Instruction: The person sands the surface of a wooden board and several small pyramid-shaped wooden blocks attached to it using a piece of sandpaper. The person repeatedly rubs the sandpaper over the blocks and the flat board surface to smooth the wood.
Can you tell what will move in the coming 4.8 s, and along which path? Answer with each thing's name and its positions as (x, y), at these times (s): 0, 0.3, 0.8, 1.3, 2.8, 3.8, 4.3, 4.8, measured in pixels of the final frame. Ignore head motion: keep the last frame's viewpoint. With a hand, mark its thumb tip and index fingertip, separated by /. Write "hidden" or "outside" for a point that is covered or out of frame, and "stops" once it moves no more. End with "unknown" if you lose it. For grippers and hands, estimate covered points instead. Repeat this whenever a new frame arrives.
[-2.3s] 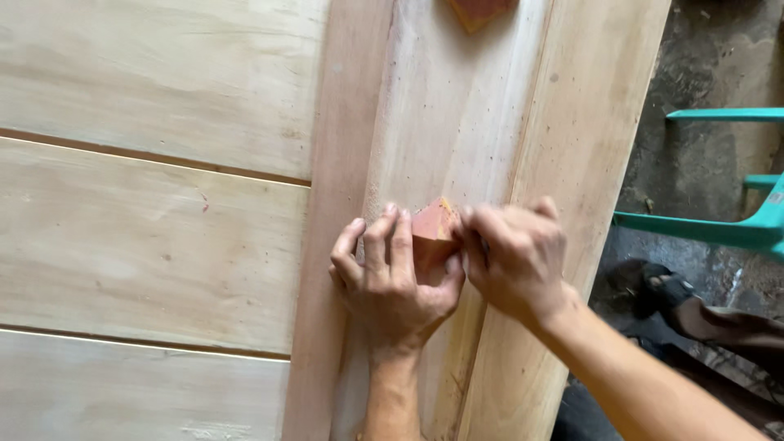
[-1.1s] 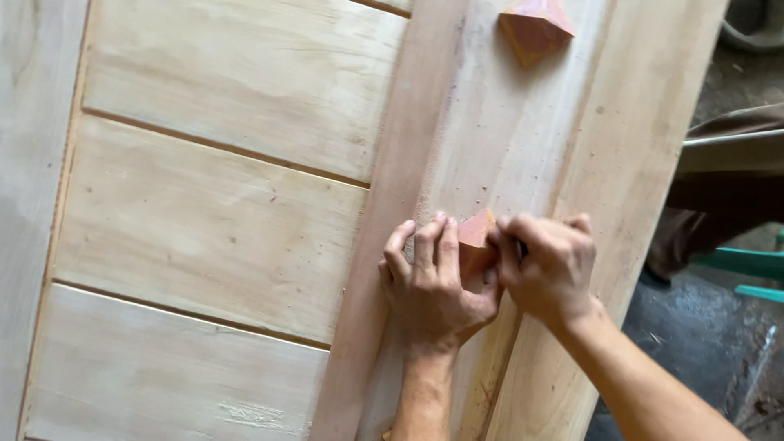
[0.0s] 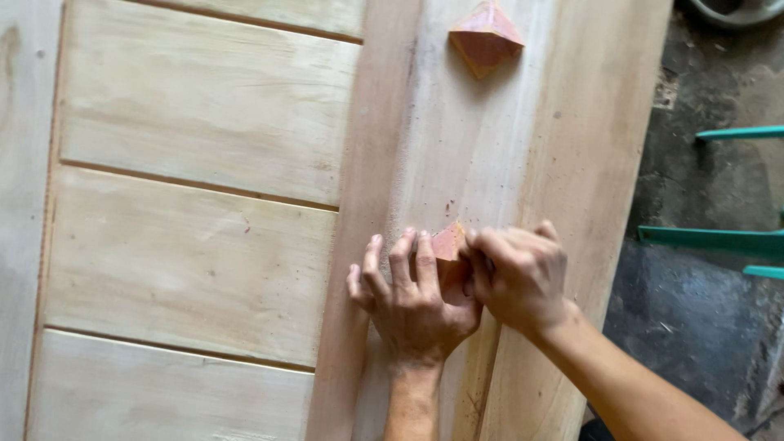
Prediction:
small folded piece of dark reddish-brown sandpaper: (480, 257) (480, 255) (475, 245) (481, 247) (539, 146) (457, 223) (458, 205) (458, 221)
left hand: (467, 262)/(417, 232) (467, 273)/(422, 237) (453, 272)/(416, 230) (455, 275)/(419, 235) (486, 243)/(464, 259) (455, 286)/(459, 297) (445, 287)/(454, 296) (442, 284)/(451, 296)
right hand: (459, 231)/(469, 241) (460, 228)/(466, 236) (467, 237)/(473, 234) (474, 238)/(481, 246) (524, 167)/(515, 148) (469, 230)/(460, 214) (470, 218)/(458, 200) (476, 231)/(456, 213)

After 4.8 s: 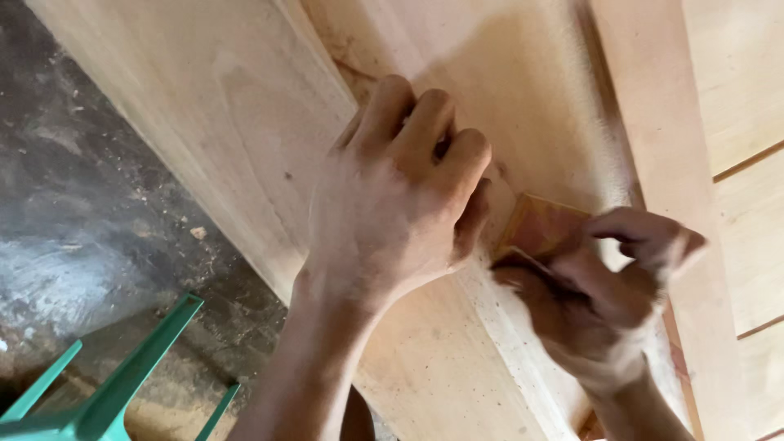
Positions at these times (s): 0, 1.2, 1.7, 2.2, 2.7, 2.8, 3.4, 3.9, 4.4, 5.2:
small folded piece of dark reddish-brown sandpaper: (537, 269) (699, 356) (557, 286) (526, 278) (538, 259) (537, 265) (521, 272) (525, 273) (523, 294) (551, 251)
left hand: (483, 170)/(465, 167) (558, 306)/(563, 260) (489, 238)/(541, 187) (463, 237)/(534, 188) (482, 213)/(535, 179) (488, 212)/(537, 174) (476, 223)/(521, 185) (483, 205)/(513, 191) (475, 209)/(500, 189) (471, 227)/(494, 190)
right hand: (497, 272)/(550, 278) (705, 356)/(702, 382) (537, 270)/(562, 278) (517, 259)/(531, 284) (522, 237)/(531, 258) (521, 238)/(531, 269) (509, 252)/(529, 267) (512, 263)/(531, 283) (518, 273)/(531, 301) (543, 229)/(545, 266)

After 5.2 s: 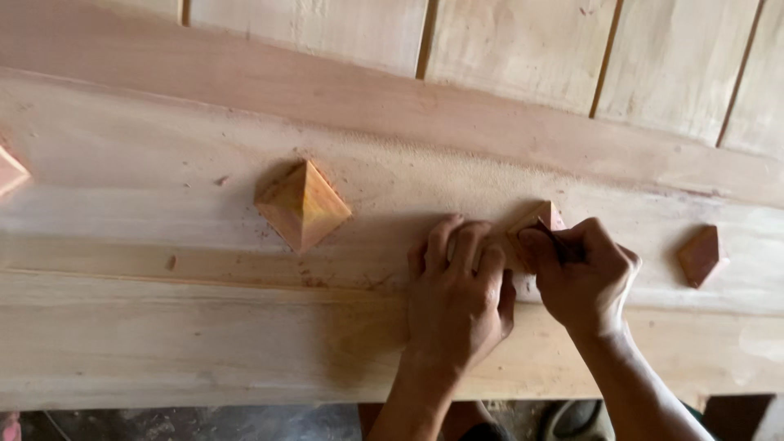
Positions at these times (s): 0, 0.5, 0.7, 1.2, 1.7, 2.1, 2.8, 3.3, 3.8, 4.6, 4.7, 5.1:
small folded piece of dark reddish-brown sandpaper: (551, 239) (562, 256) (563, 259) (546, 227) (554, 258) (532, 245) (547, 252) (535, 238) (560, 258) (534, 237) (558, 266) (619, 236)
left hand: (500, 275)/(492, 252) (499, 290)/(497, 252) (499, 284)/(494, 230) (506, 279)/(491, 254) (505, 272)/(490, 263) (499, 266)/(484, 261) (508, 272)/(488, 267) (501, 274)/(490, 260) (509, 260)/(493, 255) (507, 261)/(491, 255) (507, 255)/(491, 255) (519, 247)/(502, 224)
right hand: (535, 232)/(557, 249) (550, 243)/(566, 283) (546, 250)/(564, 285) (536, 231)/(572, 253) (528, 248)/(558, 253) (513, 243)/(536, 240) (518, 257)/(544, 238) (512, 237)/(533, 225) (535, 256)/(559, 237) (513, 245)/(539, 221) (535, 268)/(569, 263) (627, 228)/(638, 255)

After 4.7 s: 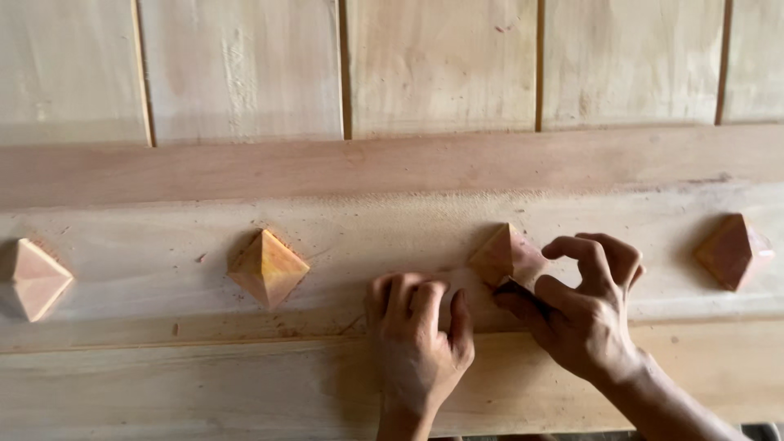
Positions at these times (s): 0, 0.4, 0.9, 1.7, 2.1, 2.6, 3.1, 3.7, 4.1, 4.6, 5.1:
small folded piece of dark reddish-brown sandpaper: (517, 292) (590, 249) (615, 265) (539, 238) (550, 238) (529, 217) (520, 226) (526, 245) (524, 242) (531, 263) (519, 243)
left hand: (458, 288)/(441, 290) (472, 277)/(447, 257) (546, 277)/(525, 222) (510, 279)/(477, 228) (512, 273)/(479, 225) (523, 271)/(484, 225) (524, 277)/(482, 229) (515, 285)/(481, 231) (514, 285)/(478, 230) (519, 285)/(477, 231) (520, 283)/(479, 235)
right hand: (494, 297)/(529, 288) (596, 240)/(616, 267) (621, 267)/(636, 281) (518, 235)/(542, 242) (539, 236)/(550, 239) (518, 220)/(537, 227) (531, 270)/(524, 221) (538, 265)/(528, 229) (547, 241)/(520, 229) (562, 264)/(530, 249) (549, 252)/(525, 230)

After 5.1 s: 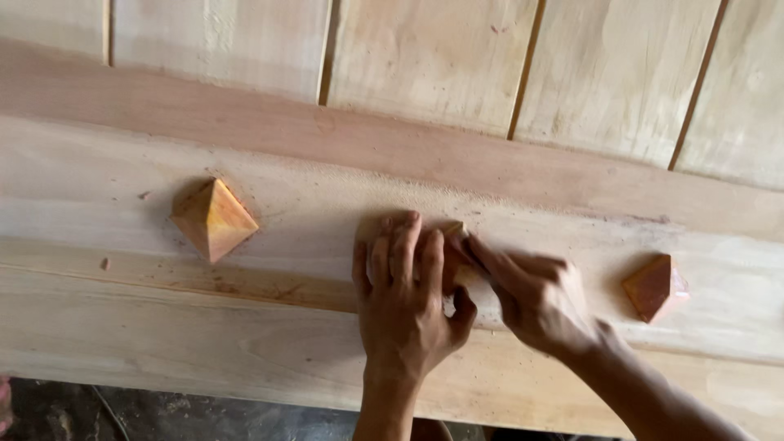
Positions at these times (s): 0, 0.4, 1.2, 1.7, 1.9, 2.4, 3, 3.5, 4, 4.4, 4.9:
small folded piece of dark reddish-brown sandpaper: (467, 249) (466, 245) (466, 267) (460, 242) (464, 243) (477, 256) (475, 255) (466, 252) (463, 222) (476, 249) (458, 219)
left hand: (461, 287)/(431, 234) (456, 281)/(425, 229) (460, 277)/(423, 242) (458, 281)/(420, 245) (452, 280)/(422, 245) (458, 276)/(423, 238) (460, 270)/(425, 237) (460, 276)/(428, 240) (460, 277)/(428, 237) (460, 286)/(431, 248) (461, 277)/(427, 240)
right hand: (492, 262)/(474, 238) (492, 263)/(474, 237) (479, 285)/(467, 257) (482, 263)/(466, 235) (482, 261)/(466, 233) (493, 272)/(476, 247) (489, 265)/(469, 248) (492, 275)/(472, 249) (496, 274)/(473, 244) stops

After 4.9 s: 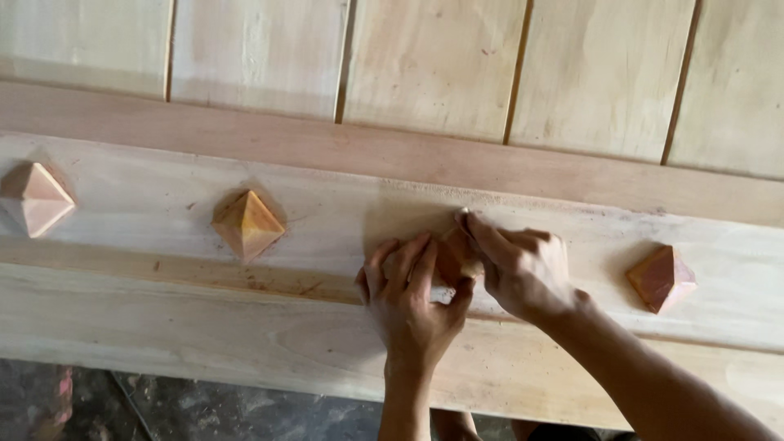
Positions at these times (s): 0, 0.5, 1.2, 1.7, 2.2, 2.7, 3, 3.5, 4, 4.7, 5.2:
small folded piece of dark reddish-brown sandpaper: (464, 222) (480, 261) (463, 221) (476, 266) (485, 263) (469, 231) (611, 312) (578, 314) (582, 308) (573, 307) (575, 302)
left hand: (468, 275)/(435, 240) (470, 274)/(438, 239) (469, 277)/(436, 242) (469, 272)/(439, 238) (469, 279)/(440, 248) (469, 283)/(439, 252) (497, 269)/(467, 226) (493, 279)/(501, 256) (487, 256)/(495, 267) (504, 268)/(503, 272) (497, 258)/(497, 260)
right hand: (502, 270)/(483, 244) (494, 267)/(477, 245) (487, 244)/(473, 222) (486, 278)/(473, 259) (508, 282)/(487, 254) (495, 257)/(477, 230) (624, 333)/(615, 304) (590, 328)/(585, 301) (591, 320)/(591, 296) (581, 319)/(583, 294) (573, 304)/(586, 290)

